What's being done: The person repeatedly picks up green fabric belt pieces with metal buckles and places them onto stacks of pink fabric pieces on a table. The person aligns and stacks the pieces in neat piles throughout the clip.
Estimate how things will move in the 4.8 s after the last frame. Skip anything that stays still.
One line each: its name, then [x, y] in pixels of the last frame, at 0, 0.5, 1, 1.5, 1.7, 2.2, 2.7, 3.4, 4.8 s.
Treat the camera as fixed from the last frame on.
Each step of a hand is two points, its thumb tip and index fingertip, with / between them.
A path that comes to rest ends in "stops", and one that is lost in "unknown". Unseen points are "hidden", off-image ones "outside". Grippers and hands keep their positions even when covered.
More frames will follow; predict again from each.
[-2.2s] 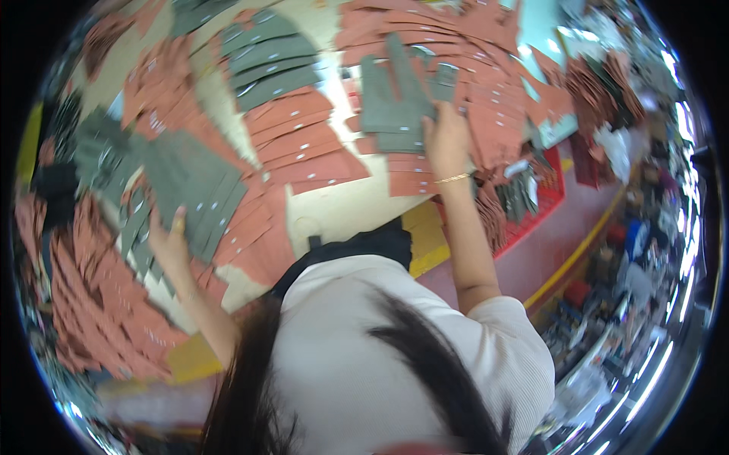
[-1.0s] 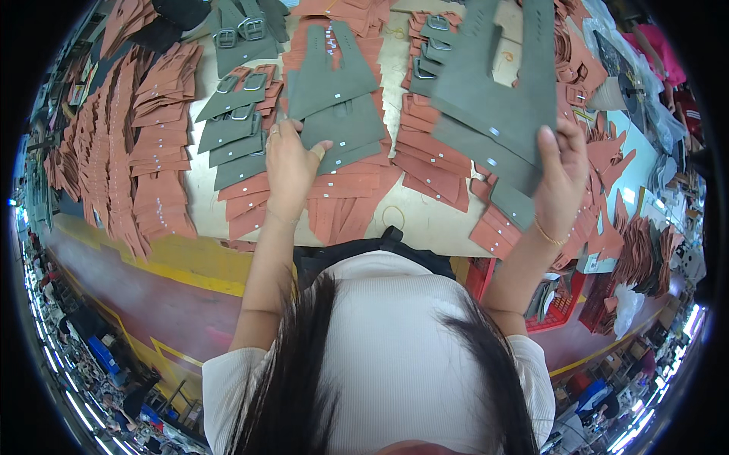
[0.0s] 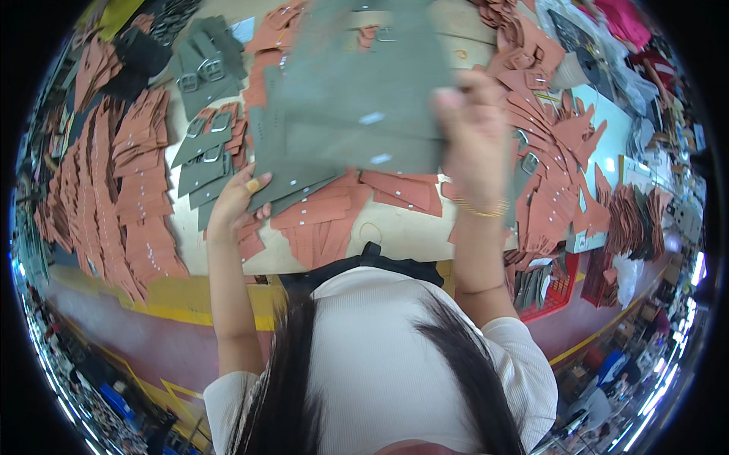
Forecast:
green two-pronged strap pieces: [364, 97] [304, 117] [302, 154] [302, 158] [303, 158] [308, 151] [294, 116] [290, 114] hidden
green buckle pieces: [397, 98] [397, 98] [397, 98] [402, 94] [400, 94] [341, 96] [304, 162] hidden hidden
green buckle pieces: [205, 168] [205, 168] [205, 168] [205, 168] [205, 168] [205, 168] [205, 168] [196, 179] [215, 82]
left hand: [266, 167]/[274, 162] [258, 161]/[272, 171] [278, 169]/[274, 161] [274, 167]/[264, 149] [274, 165]/[265, 154] [279, 166]/[272, 164] [283, 151]/[289, 161] [294, 164]/[283, 151] [201, 89]/[193, 83]
right hand: [439, 103]/[444, 87] [352, 134]/[356, 123] [519, 194]/[530, 186] [421, 99]/[419, 88] [421, 91]/[421, 87] [375, 98]/[379, 89] [314, 175]/[309, 166] [215, 188]/[209, 181] [383, 147]/[382, 141]

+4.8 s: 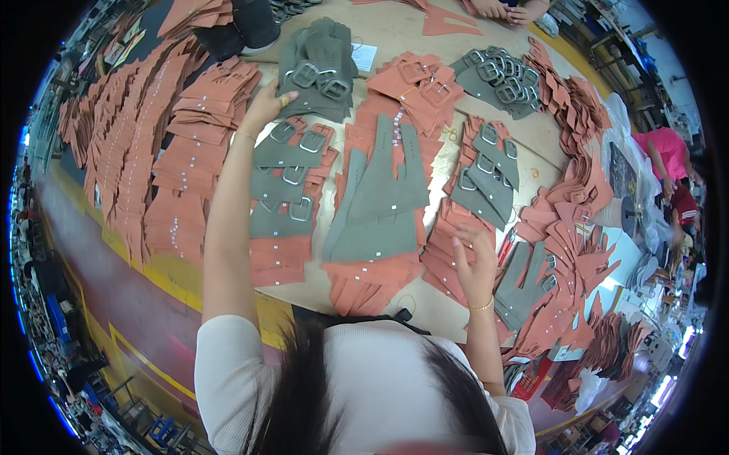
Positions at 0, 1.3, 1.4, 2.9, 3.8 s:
left hand: [299, 93]/[291, 80] [308, 158]/[298, 135] [321, 178]/[315, 158] [349, 203]/[339, 188] [345, 220]/[339, 210]
right hand: [455, 241]/[457, 236] [517, 295]/[531, 289] [515, 299]/[531, 296] [523, 300]/[532, 301] [518, 303]/[529, 303]

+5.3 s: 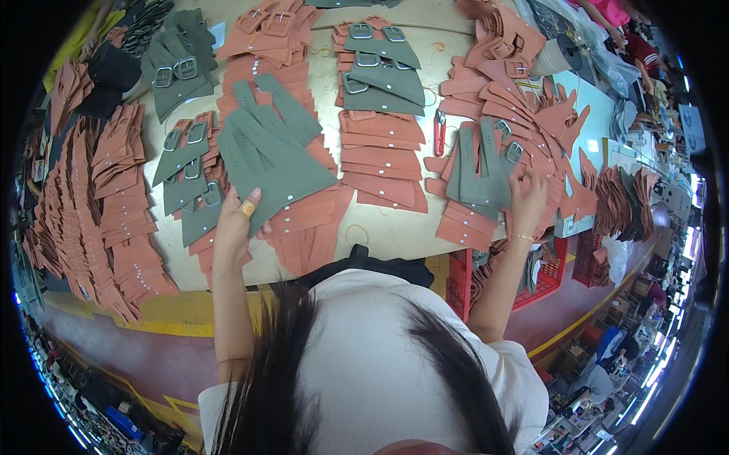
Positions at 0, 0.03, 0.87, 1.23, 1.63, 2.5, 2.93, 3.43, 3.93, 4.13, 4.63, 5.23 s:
green two-pronged strap pieces: [279, 165] [279, 165] [283, 165] [292, 160] [284, 131] [263, 122] [173, 50] hidden hidden hidden hidden hidden
green buckle pieces: [382, 97] [382, 97] [288, 79] [274, 176] [286, 174] [301, 163] hidden hidden hidden hidden hidden hidden
green buckle pieces: [180, 154] [180, 154] [180, 154] [180, 154] [177, 160] [271, 177] [182, 89] [182, 95] stops
green two-pronged strap pieces: hidden hidden hidden hidden hidden hidden [270, 135] [270, 135] [275, 134] [275, 135] [290, 147] [264, 164]
green two-pronged strap pieces: [478, 176] [478, 176] [478, 176] [478, 176] [478, 176] [478, 176] [478, 176] [478, 176] [476, 174] [476, 171] [472, 168] [384, 127]
left hand: [259, 187]/[258, 180] [259, 187]/[258, 180] [248, 176]/[271, 177] [269, 179]/[264, 165] [271, 179]/[270, 167] [267, 183]/[266, 168] [161, 99]/[164, 93] [159, 109]/[144, 109] [250, 163]/[228, 150] [258, 167]/[228, 151] [246, 170]/[245, 160] [233, 176]/[249, 182]
right hand: [512, 174]/[521, 167] [504, 162]/[514, 153] [337, 107]/[321, 101] [244, 172]/[234, 163] [186, 170]/[186, 155] [316, 191]/[297, 192] [401, 147]/[388, 138] [499, 140]/[497, 125] [491, 186]/[505, 172] [487, 186]/[505, 172] [478, 192]/[491, 190] [415, 150]/[423, 135]

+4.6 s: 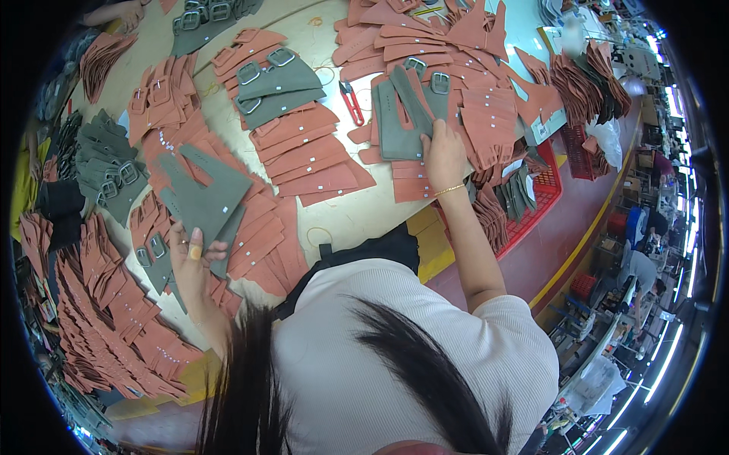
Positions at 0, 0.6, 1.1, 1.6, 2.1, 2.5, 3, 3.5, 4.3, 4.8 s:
green two-pronged strap pieces: [205, 199] [198, 221] [183, 242] [171, 251] [185, 243] hidden hidden hidden hidden hidden
green two-pronged strap pieces: [404, 119] [282, 130] [210, 156] [155, 258] [227, 213] [227, 211] [228, 207] [226, 208] [203, 184] [195, 185]
green buckle pieces: [277, 77] [277, 77] [277, 77] [277, 77] [271, 87] [274, 85] [272, 89] [243, 88] [228, 229] [226, 217]
green buckle pieces: [159, 263] [159, 263] [159, 263] [159, 263] [159, 263] [159, 263] [159, 263] [159, 263] [155, 272] [121, 261]
left hand: [194, 230]/[191, 220] [189, 238]/[208, 234] [192, 235]/[197, 225] [147, 291]/[140, 271] [205, 244]/[208, 239] [207, 242]/[211, 238] [206, 239]/[211, 232] [198, 242]/[212, 232] [220, 240]/[215, 224] [190, 240]/[216, 226]
right hand: [424, 139]/[434, 132] [305, 143]/[309, 122] [222, 172]/[221, 161] [259, 157]/[250, 135] [292, 103]/[283, 88] [293, 109]/[287, 98] [279, 115]/[269, 101] [249, 79]/[253, 73] [180, 259]/[163, 257] [140, 225]/[133, 224]

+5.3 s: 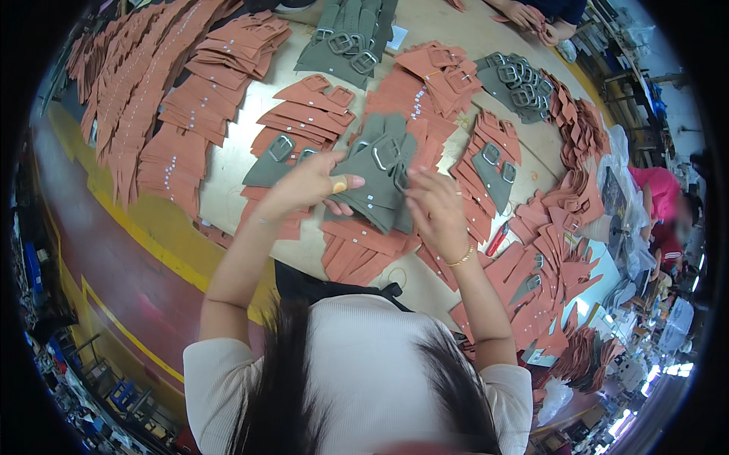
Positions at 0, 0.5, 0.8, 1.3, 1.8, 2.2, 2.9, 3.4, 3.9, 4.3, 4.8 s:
green buckle pieces: [370, 176] [338, 58] [340, 60] [339, 59] [339, 59] [339, 59] [339, 59] [339, 59] [339, 59] hidden hidden
green buckle pieces: [277, 163] [277, 163] [277, 163] [287, 167] [297, 173] [394, 193] [386, 188] [406, 195] [366, 189] [326, 55] [340, 52]
green two-pronged strap pieces: hidden [374, 191] [374, 191] [374, 191] [374, 191] [374, 191] [386, 144] [401, 160] [396, 137] [346, 15] [355, 22]
left hand: [365, 178]/[361, 161] [323, 56]/[313, 49] [311, 61]/[293, 51] [268, 175]/[252, 154] [261, 167]/[251, 156] [346, 177]/[331, 167] [372, 170]/[357, 159] [396, 204]/[391, 174] [345, 202]/[344, 167] [308, 69]/[305, 48] [334, 67]/[316, 32]
right hand: [412, 202]/[413, 195] [447, 223]/[449, 219] [452, 220]/[454, 215] [500, 210]/[505, 204] [494, 184]/[517, 178] [520, 178]/[523, 177] [419, 190]/[418, 183] [424, 196]/[426, 187] [388, 209]/[391, 180] [343, 74]/[362, 55] [349, 73]/[371, 57]

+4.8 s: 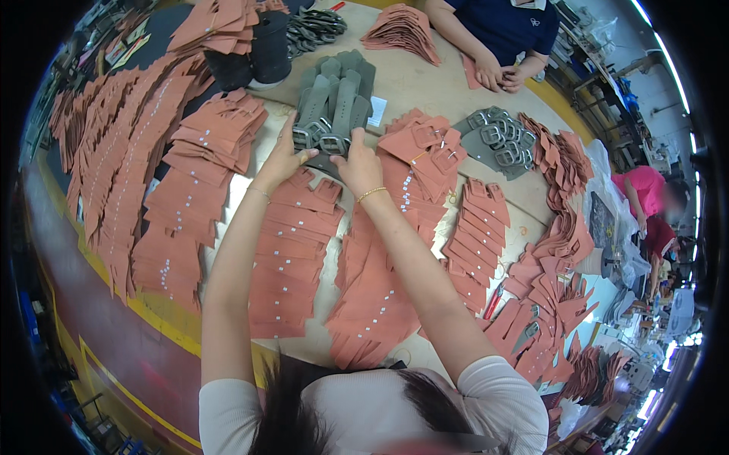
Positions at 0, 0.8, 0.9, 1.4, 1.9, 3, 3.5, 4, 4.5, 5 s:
green buckle pieces: [321, 142] [313, 117] [309, 113] hidden hidden hidden hidden hidden hidden hidden
green two-pronged strap pieces: [333, 100] [333, 83] [330, 81] hidden hidden hidden hidden hidden hidden hidden
stack of green strap and buckle sets: [333, 111] [335, 84] stops
bunch of green buckle pieces: [497, 140] [497, 140] [497, 140] [497, 140] [490, 138] [492, 137] [493, 134] [509, 117] [422, 202] [267, 323]
left hand: [315, 151]/[294, 112] [314, 124]/[289, 89] [312, 125]/[282, 89] [349, 119]/[336, 71] [472, 148]/[465, 94] [467, 139]/[475, 115] [471, 137]/[471, 117] [490, 116]/[494, 99] [406, 221]/[391, 139] [243, 328]/[253, 302]
right hand: [332, 158]/[352, 138] [330, 130]/[350, 115] [329, 128]/[350, 110] [469, 181]/[473, 172] [517, 159]/[515, 165] [489, 154]/[515, 148] [496, 150]/[518, 144] [523, 134]/[539, 121] [498, 187]/[476, 155] [299, 286]/[284, 284]

